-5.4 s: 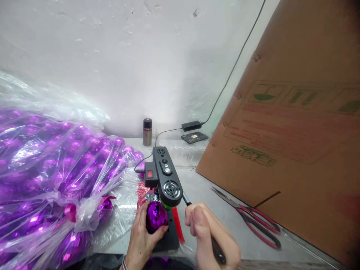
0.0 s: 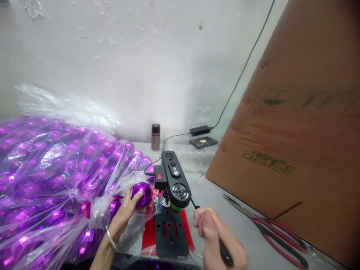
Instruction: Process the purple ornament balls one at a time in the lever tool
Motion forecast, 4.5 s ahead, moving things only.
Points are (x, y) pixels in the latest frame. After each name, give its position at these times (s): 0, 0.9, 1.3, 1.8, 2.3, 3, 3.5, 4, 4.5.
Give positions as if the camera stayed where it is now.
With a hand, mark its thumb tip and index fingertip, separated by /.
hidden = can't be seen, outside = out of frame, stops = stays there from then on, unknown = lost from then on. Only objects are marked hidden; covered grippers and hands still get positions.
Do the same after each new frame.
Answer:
purple faceted ornament ball: (142, 195) (165, 222) (166, 220) (156, 218) (162, 221) (162, 217) (160, 213) (158, 211) (164, 218)
left hand: (141, 187)/(140, 186) (167, 230)/(155, 207) (170, 229)/(158, 205) (157, 215)/(154, 207) (166, 226)/(156, 207) (165, 219)/(159, 204) (160, 214)/(162, 202) (155, 209)/(159, 198) (164, 227)/(161, 205)

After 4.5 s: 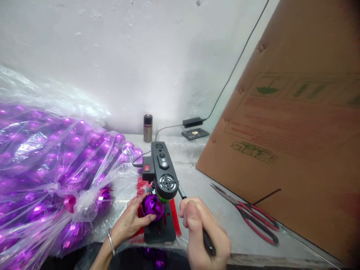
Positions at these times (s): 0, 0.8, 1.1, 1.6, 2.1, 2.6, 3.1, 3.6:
purple faceted ornament ball: (153, 207) (158, 211) (159, 211) (157, 211) (159, 214) (162, 214) (157, 215) (158, 215)
left hand: (153, 215)/(151, 195) (160, 222)/(157, 196) (160, 223)/(158, 197) (158, 223)/(159, 197) (156, 231)/(158, 199) (167, 226)/(159, 198) (157, 227)/(151, 201) (157, 230)/(154, 200)

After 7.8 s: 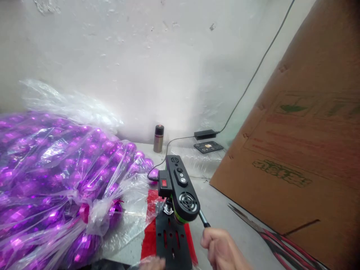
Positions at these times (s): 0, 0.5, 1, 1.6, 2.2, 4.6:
purple faceted ornament ball: (154, 175) (148, 189) (140, 208) (151, 226) (160, 230) (172, 236)
metal press lever with black grip: hidden hidden (223, 253) (225, 248) (226, 250) (217, 258)

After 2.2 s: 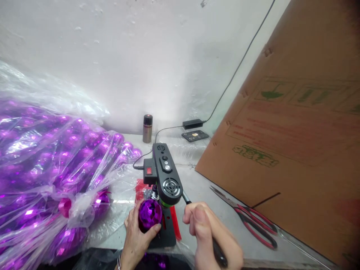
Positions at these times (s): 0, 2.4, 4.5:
purple faceted ornament ball: (150, 214) (161, 218) hidden
metal press lever with black grip: (203, 227) (196, 234) (196, 231)
left hand: (155, 220)/(143, 202) (163, 226)/(156, 202) (133, 195)/(129, 179)
right hand: (197, 206)/(186, 237) (198, 226)/(185, 251) (198, 212)/(185, 234)

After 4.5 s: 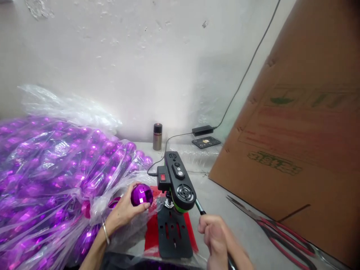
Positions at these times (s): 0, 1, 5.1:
purple faceted ornament ball: (142, 197) (155, 218) (177, 226)
metal press lever with black grip: (214, 237) (220, 230) (215, 243)
left hand: (148, 201)/(143, 186) (159, 218)/(151, 200) (182, 236)/(172, 210)
right hand: (215, 217)/(203, 240) (209, 211)/(208, 238) (219, 233)/(204, 258)

